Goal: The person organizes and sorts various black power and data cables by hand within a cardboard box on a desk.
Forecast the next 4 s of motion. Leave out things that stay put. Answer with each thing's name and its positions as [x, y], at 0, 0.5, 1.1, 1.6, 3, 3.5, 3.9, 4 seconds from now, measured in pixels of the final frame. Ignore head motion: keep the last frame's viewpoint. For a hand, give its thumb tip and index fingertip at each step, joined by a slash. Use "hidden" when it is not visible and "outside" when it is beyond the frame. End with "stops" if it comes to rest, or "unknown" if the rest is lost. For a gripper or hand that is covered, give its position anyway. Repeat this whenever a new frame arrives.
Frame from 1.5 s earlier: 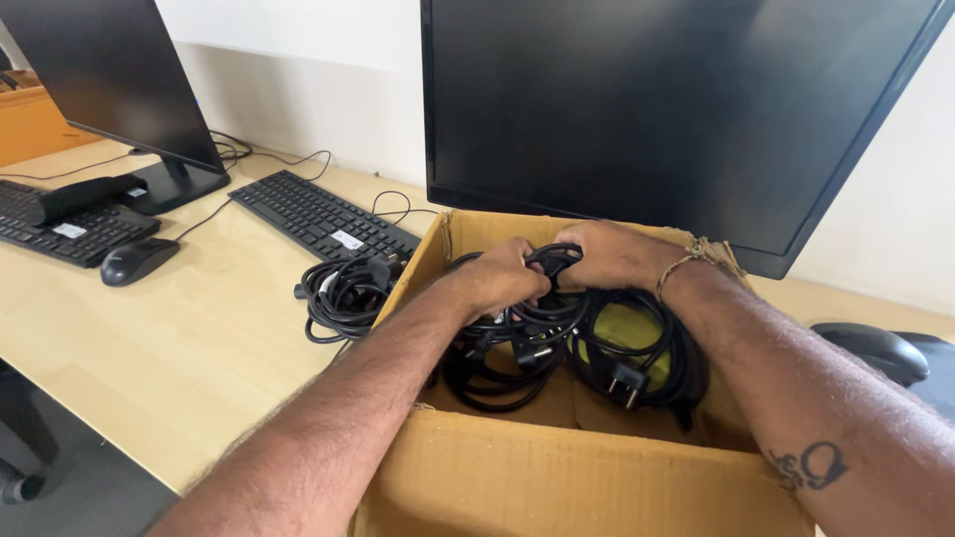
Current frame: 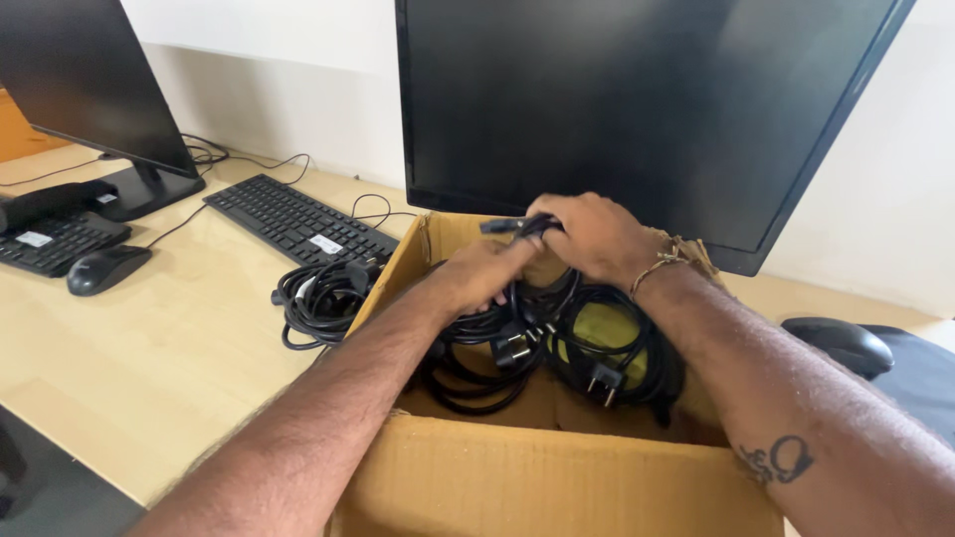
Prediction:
coiled black power cable: [543, 260] [546, 204] [535, 213] [533, 236] [531, 225] [528, 231] [530, 216] [527, 220]
left hand: [531, 242]/[516, 284] [519, 177]/[529, 225] [542, 214]/[537, 212] [509, 181]/[529, 225] [521, 182]/[529, 209] [517, 180]/[514, 205] [521, 196]/[539, 215] [515, 203]/[536, 220]
right hand: [550, 233]/[537, 224] [574, 189]/[554, 181] [533, 214]/[542, 195] [533, 259]/[546, 246] [535, 199]/[554, 192] [529, 208]/[537, 210] [532, 190]/[539, 210] [527, 189]/[536, 218]

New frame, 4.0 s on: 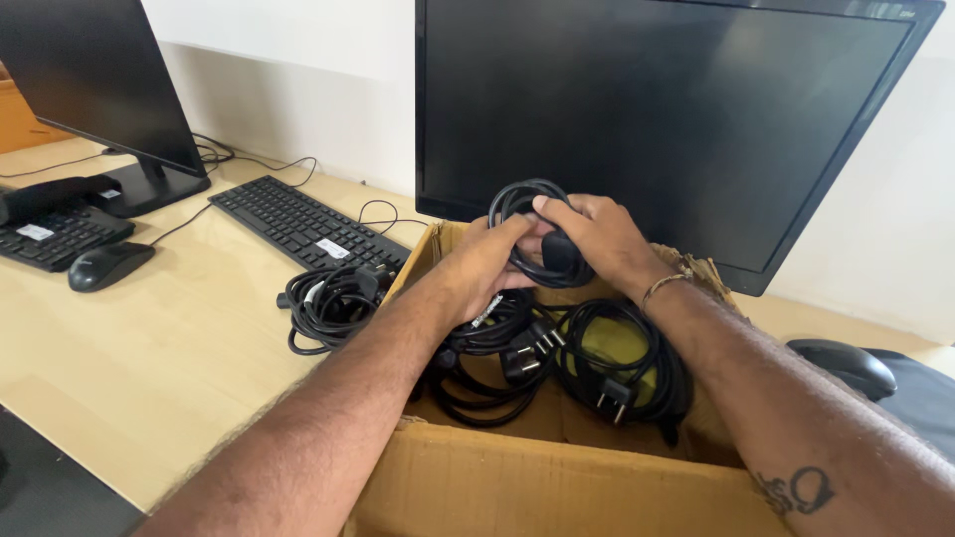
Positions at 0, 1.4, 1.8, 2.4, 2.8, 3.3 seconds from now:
coiled black power cable: [540, 233] [571, 231] [570, 224] [567, 213] [559, 223] [541, 235]
left hand: [529, 216]/[549, 233] [549, 238]/[547, 239] [530, 227]/[543, 258] [542, 208]/[557, 247] [535, 212]/[544, 246] [507, 206]/[532, 250]
right hand: [542, 202]/[548, 231] [593, 194]/[596, 203] [602, 184]/[603, 190] [598, 185]/[595, 191] [590, 223]/[595, 212] [567, 230]/[563, 197]

